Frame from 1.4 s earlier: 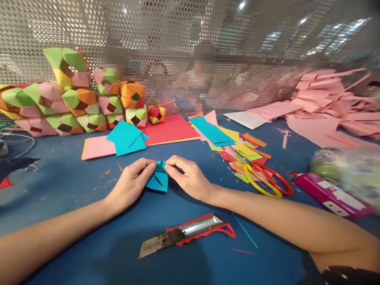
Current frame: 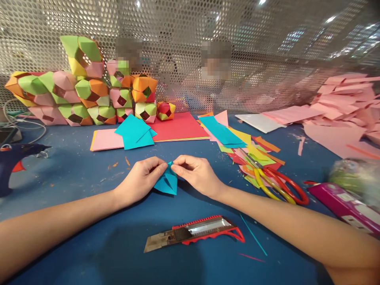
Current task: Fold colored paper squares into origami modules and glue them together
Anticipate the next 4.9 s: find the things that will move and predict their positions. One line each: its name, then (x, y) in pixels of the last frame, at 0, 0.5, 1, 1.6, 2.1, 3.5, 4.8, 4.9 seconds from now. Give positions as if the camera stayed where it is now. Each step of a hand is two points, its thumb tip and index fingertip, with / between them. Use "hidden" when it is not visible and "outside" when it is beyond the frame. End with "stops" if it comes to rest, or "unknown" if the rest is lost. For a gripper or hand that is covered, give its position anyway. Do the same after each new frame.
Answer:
left hand: (167, 166)/(167, 175) (169, 166)/(168, 174) (168, 166)/(167, 173) (168, 167)/(168, 175) (167, 169)/(167, 175) (168, 166)/(165, 165) (163, 173)/(166, 172) (163, 173)/(165, 172)

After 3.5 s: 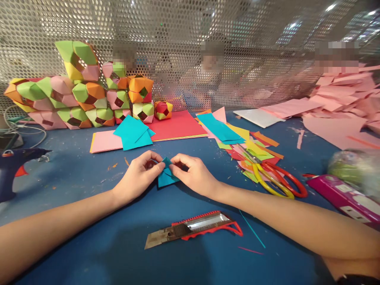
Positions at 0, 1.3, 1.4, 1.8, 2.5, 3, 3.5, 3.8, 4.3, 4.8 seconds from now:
folded teal origami module: (166, 174) (163, 176) (163, 177) (167, 178) (168, 180) (168, 175) (170, 178) (170, 182) (171, 185) (170, 186)
left hand: (166, 165)/(163, 164) (162, 172)/(164, 171) (161, 172)/(164, 171) (167, 172)/(170, 167) (167, 169)/(173, 167) (162, 163)/(165, 164) (165, 165)/(168, 168) (166, 168)/(170, 171) (166, 170)/(168, 176) (168, 169)/(171, 172)

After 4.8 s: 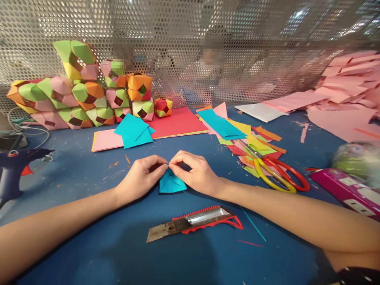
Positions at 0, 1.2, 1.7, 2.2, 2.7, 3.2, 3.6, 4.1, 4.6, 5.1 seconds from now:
right hand: (173, 165)/(174, 170) (171, 167)/(175, 173) (173, 165)/(174, 170) (172, 166)/(173, 171) (172, 167)/(174, 174) (169, 168)/(174, 175) (169, 169)/(174, 176) (169, 173)/(176, 177) (169, 170)/(177, 178) (170, 169)/(176, 177)

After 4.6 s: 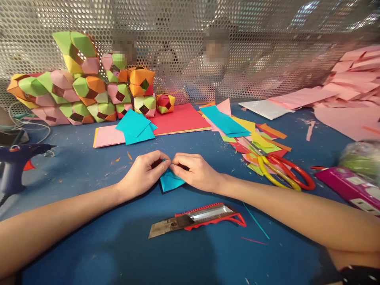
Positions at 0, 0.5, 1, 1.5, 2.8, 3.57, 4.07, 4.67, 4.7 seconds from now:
folded teal origami module: (170, 180) (170, 176) (170, 172) (167, 172) (162, 149) stops
pink paper square: (110, 136) (110, 136) (110, 136) (110, 136) (110, 136) (107, 136) (105, 139) (85, 133) (84, 135)
left hand: (170, 162)/(171, 167) (168, 160)/(169, 164) (167, 160)/(168, 162) (167, 163)/(170, 161) (112, 146)/(114, 141) (107, 148)/(100, 150) (95, 143)/(93, 146) (57, 138)/(61, 145) (57, 138)/(61, 145)
right hand: (172, 167)/(180, 174) (173, 165)/(179, 173) (175, 162)/(178, 172) (173, 163)/(176, 171) (183, 140)/(176, 155) (182, 146)/(178, 161) (180, 149)/(177, 164) (179, 154)/(177, 169) (179, 157)/(176, 171)

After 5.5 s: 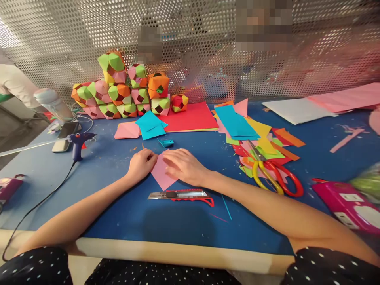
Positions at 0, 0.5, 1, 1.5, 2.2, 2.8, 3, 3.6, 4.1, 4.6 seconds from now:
pink paper square: (164, 171) (173, 168) (168, 166) (166, 168) (168, 168) (168, 167) (168, 167) (169, 167) (174, 165) (173, 169)
left hand: (157, 157)/(155, 162) (160, 159)/(161, 162) (159, 157)/(160, 159) (158, 161)/(161, 162) (157, 162)/(160, 162) (156, 160)/(159, 162) (156, 159)/(158, 161) (158, 159)/(161, 159) (172, 174)/(174, 181) (170, 171)/(170, 174)
right hand: (168, 169)/(163, 158) (176, 152)/(176, 154) (175, 167)/(170, 168) (176, 175)/(172, 178) (178, 179)/(175, 182) (181, 181)/(175, 182) (180, 181)/(174, 181) (183, 180)/(175, 182) (183, 184)/(175, 184) (185, 174)/(178, 174)

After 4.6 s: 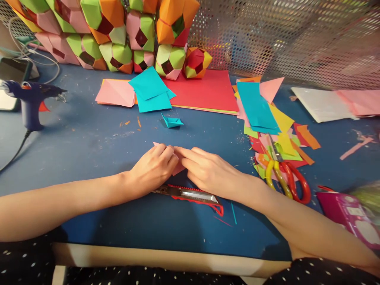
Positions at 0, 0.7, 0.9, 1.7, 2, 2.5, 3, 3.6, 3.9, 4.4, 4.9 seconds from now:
pink paper square: (178, 161) (178, 159) (178, 159) (176, 159) (176, 159) (173, 151) (174, 146) (179, 146) (179, 148) (173, 156) (170, 156)
left hand: (171, 161)/(169, 163) (163, 159)/(163, 158) (168, 161)/(158, 160) (157, 149)/(152, 153) (168, 159)/(165, 153) (172, 169)/(179, 143) (163, 144)/(170, 134) (162, 138)/(161, 135) (162, 140)/(159, 144) (157, 139)/(159, 139) (156, 138)/(159, 140)
right hand: (190, 167)/(179, 164) (214, 173)/(211, 177) (222, 170)/(221, 181) (207, 156)/(208, 162) (200, 161)/(195, 162) (189, 154)/(177, 143) (190, 152)/(186, 140) (190, 145)/(193, 123) (187, 147)/(193, 123) (190, 153)/(180, 158) (184, 164)/(171, 161)

